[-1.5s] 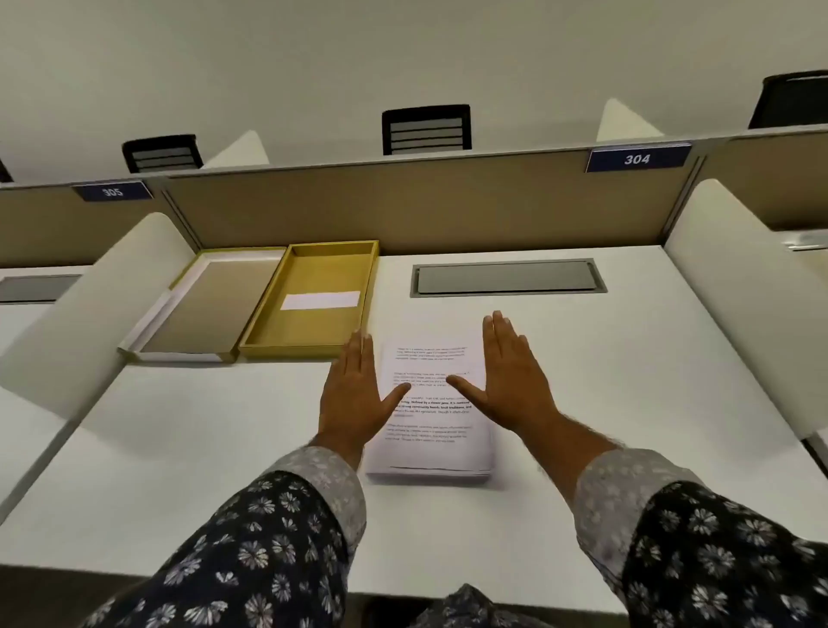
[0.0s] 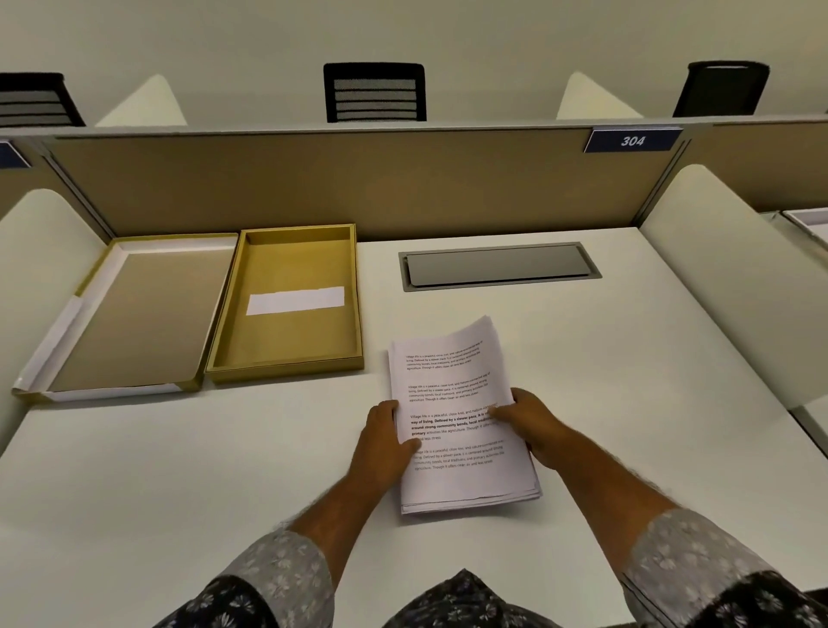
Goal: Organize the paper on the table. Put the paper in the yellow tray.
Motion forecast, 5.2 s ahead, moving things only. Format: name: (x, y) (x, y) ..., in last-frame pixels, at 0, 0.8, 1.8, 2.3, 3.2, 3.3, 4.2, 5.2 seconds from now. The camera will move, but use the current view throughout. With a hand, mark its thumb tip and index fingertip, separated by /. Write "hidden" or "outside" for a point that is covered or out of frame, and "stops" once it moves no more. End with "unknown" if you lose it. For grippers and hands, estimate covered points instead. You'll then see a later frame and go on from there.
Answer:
stack of printed white paper: (457, 417) (497, 387) (505, 384) (478, 393) (327, 293) (287, 281) (266, 280) (243, 281)
left hand: (418, 441)/(394, 402) (447, 398)/(427, 366) (455, 403)/(428, 371) (436, 437)/(431, 418) (305, 387)/(292, 352) (273, 370)/(261, 332) (263, 336)/(249, 315) (190, 361)/(170, 359)
right hand: (489, 413)/(493, 398) (516, 391)/(525, 356) (518, 373)/(520, 342) (516, 427)/(502, 408) (394, 374)/(376, 329) (359, 362)/(349, 322) (327, 334)/(335, 316) (328, 338)/(342, 326)

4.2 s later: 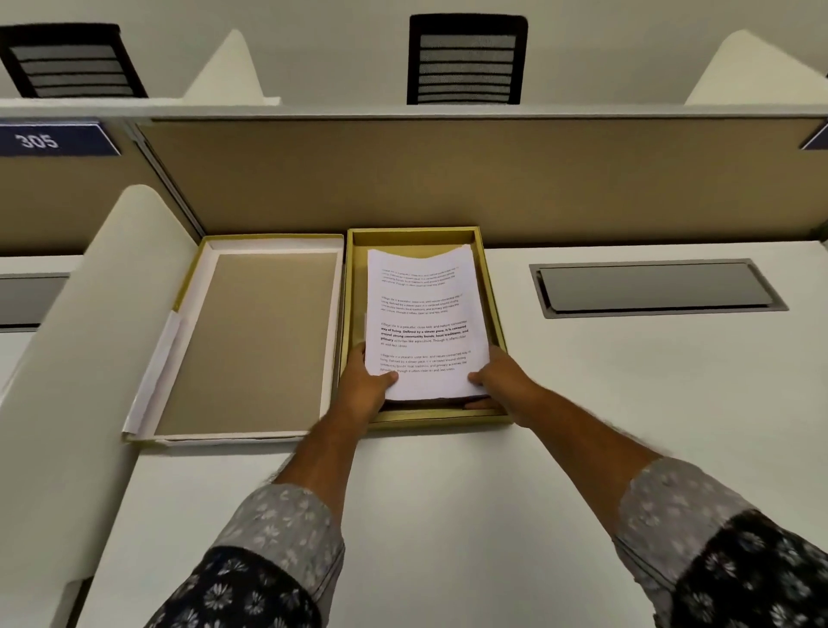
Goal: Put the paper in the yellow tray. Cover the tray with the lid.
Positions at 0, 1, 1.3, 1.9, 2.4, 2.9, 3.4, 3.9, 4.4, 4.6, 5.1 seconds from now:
stack of printed white paper: (424, 321) (429, 342) (429, 342) (429, 342) (429, 342) (429, 342) hidden hidden hidden hidden hidden
yellow and gold box lid: (246, 337) (246, 337) (246, 337) (248, 344) (245, 315) (352, 311) (424, 334) (426, 321) (424, 326) (423, 330) (424, 336)
left hand: (396, 376)/(373, 345) (326, 415)/(304, 411) (279, 436)/(271, 451) (300, 442)/(278, 441) (310, 450)/(256, 436) (349, 462)/(319, 439) (345, 442)/(337, 427) (356, 401)/(347, 388) (352, 306)/(342, 311) (352, 287)/(344, 294) (346, 283)/(343, 296)
right hand: (472, 377)/(473, 350) (488, 393)/(500, 375) (472, 413)/(471, 392) (381, 417)/(377, 387) (270, 385)/(286, 367) (376, 327)/(366, 350) (530, 402)/(524, 407) (526, 398)/(523, 391) (498, 322)/(503, 295) (488, 314)/(493, 281) (490, 291)/(494, 265)

